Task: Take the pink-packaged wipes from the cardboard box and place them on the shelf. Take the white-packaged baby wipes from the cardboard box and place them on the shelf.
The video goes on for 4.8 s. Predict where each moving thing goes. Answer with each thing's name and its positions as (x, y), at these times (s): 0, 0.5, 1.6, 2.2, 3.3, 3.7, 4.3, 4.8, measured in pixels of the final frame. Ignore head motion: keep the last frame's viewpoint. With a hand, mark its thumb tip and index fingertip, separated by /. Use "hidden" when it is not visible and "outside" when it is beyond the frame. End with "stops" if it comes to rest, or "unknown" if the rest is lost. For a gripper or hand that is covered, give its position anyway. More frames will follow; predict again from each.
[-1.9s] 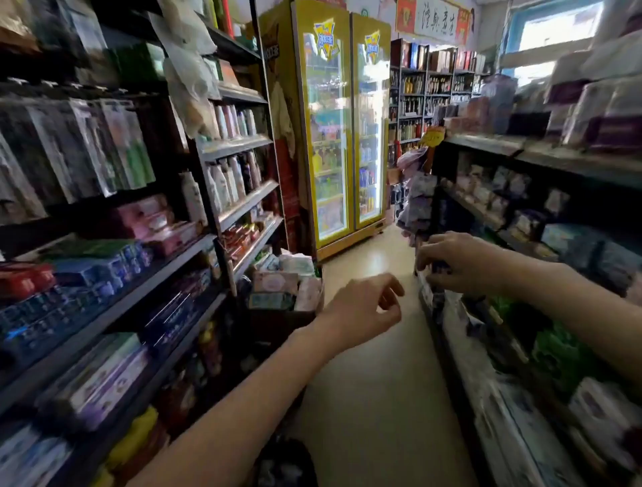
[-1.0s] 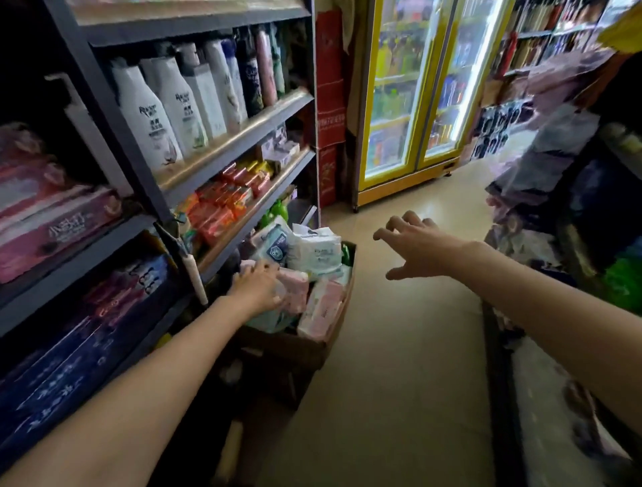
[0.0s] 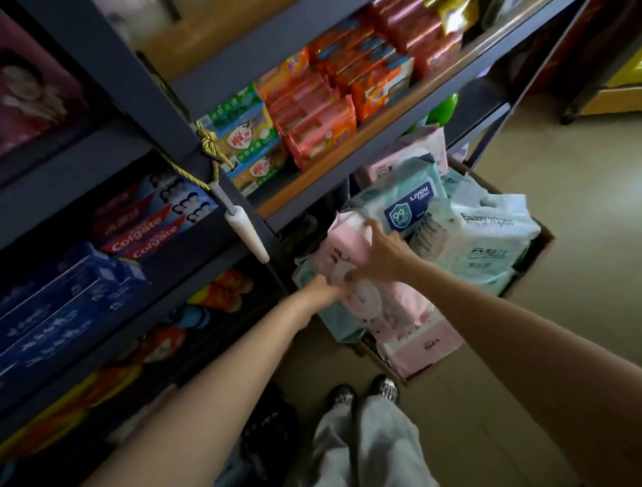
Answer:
pink wipes pack with round lid: (369, 283) (438, 175) hidden hidden hidden hidden hidden hidden
white baby wipes bag: (476, 238) (476, 238) (476, 238) (476, 238) (476, 238) (476, 238) (477, 240) (490, 244)
left hand: (359, 284)/(338, 278) (473, 199)/(415, 172) unknown
right hand: (344, 278)/(364, 219) (410, 169)/(505, 78) unknown

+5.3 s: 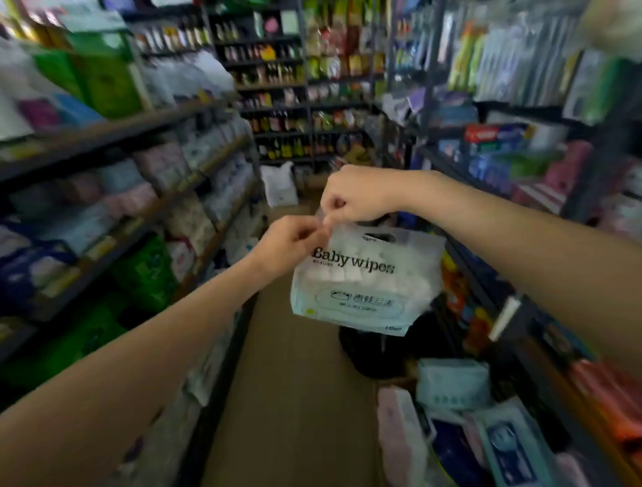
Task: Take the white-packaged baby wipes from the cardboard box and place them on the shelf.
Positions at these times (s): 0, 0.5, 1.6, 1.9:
white baby wipes bag: (365, 279) outside outside outside
left hand: (331, 232)/(328, 252) outside outside outside
right hand: (317, 222)/(346, 222) outside outside outside

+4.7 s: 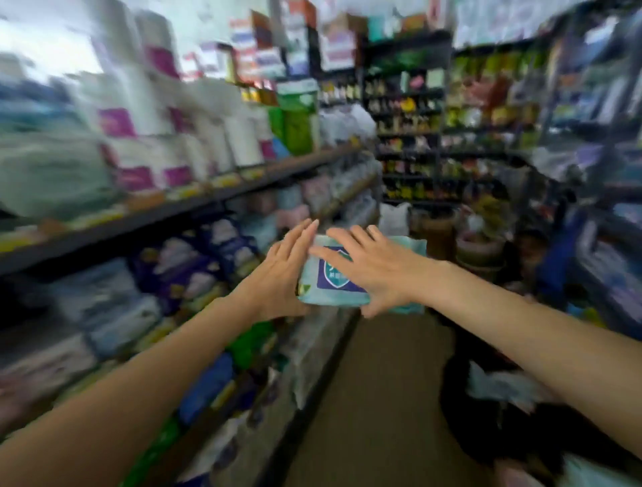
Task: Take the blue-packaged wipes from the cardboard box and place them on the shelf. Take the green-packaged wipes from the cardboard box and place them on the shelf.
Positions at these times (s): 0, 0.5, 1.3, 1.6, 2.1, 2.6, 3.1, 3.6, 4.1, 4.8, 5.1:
teal Liyou wipes pack: (356, 273) outside outside outside stops
teal Liyou wipes pack: outside outside outside outside outside outside outside outside outside (451, 318) (290, 268)
left hand: (328, 304)/(320, 219) outside outside outside outside (282, 238)/(282, 235) (575, 456)/(573, 449) outside/(570, 465) (529, 457)/(526, 438) (444, 286)/(448, 290) (300, 204)/(292, 207)
right hand: (354, 312)/(307, 237) outside outside outside (20, 172)/(15, 162) (317, 233)/(319, 234) outside outside (583, 465)/(580, 463) (446, 281)/(450, 282) (302, 185)/(299, 192)

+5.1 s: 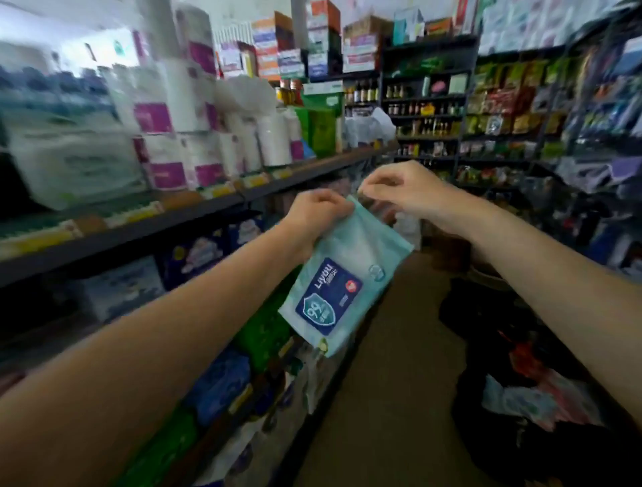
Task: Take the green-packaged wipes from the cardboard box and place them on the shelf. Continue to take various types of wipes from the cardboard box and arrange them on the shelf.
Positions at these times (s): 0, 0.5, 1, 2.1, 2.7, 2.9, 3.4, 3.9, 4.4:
teal Liyou wipes pack: (343, 278) (48, 187) outside outside outside outside outside outside outside
left hand: (354, 209)/(349, 213) (31, 127)/(32, 113) outside outside outside outside outside (192, 223)/(196, 208) (607, 466)/(619, 455)
right hand: (358, 189)/(354, 196) (43, 77)/(47, 75) outside outside outside outside outside (211, 228)/(218, 219) outside

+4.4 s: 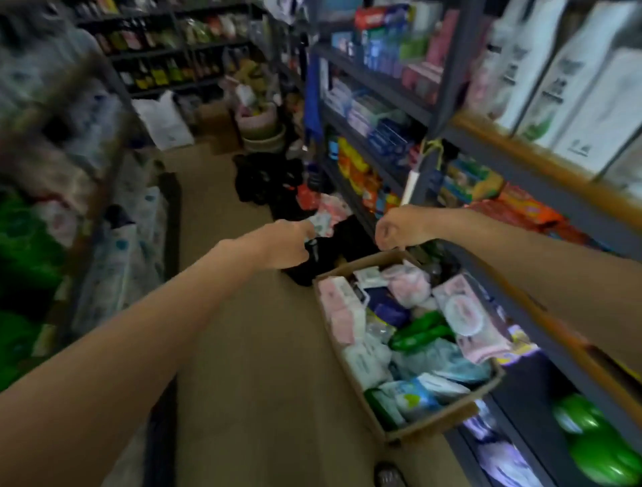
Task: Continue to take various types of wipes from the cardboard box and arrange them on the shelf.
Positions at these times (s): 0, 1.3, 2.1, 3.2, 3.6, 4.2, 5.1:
pink wipes pack with round lid: (469, 316) (456, 303) (175, 190) hidden hidden hidden hidden
left hand: (302, 248)/(311, 233) (398, 296)/(395, 273) (159, 256)/(132, 178) unknown
right hand: (379, 244)/(382, 249) (431, 313)/(420, 278) (203, 231)/(120, 189) unknown

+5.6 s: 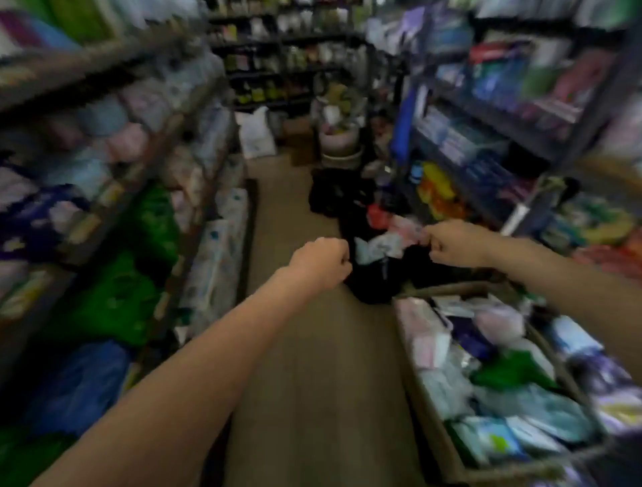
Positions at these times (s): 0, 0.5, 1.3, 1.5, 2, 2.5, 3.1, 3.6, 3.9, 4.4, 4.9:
pink wipes pack with round lid: (422, 331) (422, 331) (418, 322) (418, 323) (435, 295) (124, 145) hidden hidden hidden hidden hidden
left hand: (346, 264)/(344, 263) (493, 330)/(482, 326) (409, 344)/(405, 338) (404, 342)/(402, 335) (398, 336)/(386, 279) (174, 242)/(70, 91) unknown
right hand: (428, 255)/(423, 247) (527, 351)/(523, 350) (423, 339)/(419, 328) (425, 329)/(416, 330) (417, 267)/(424, 262) outside/(1, 6) unknown

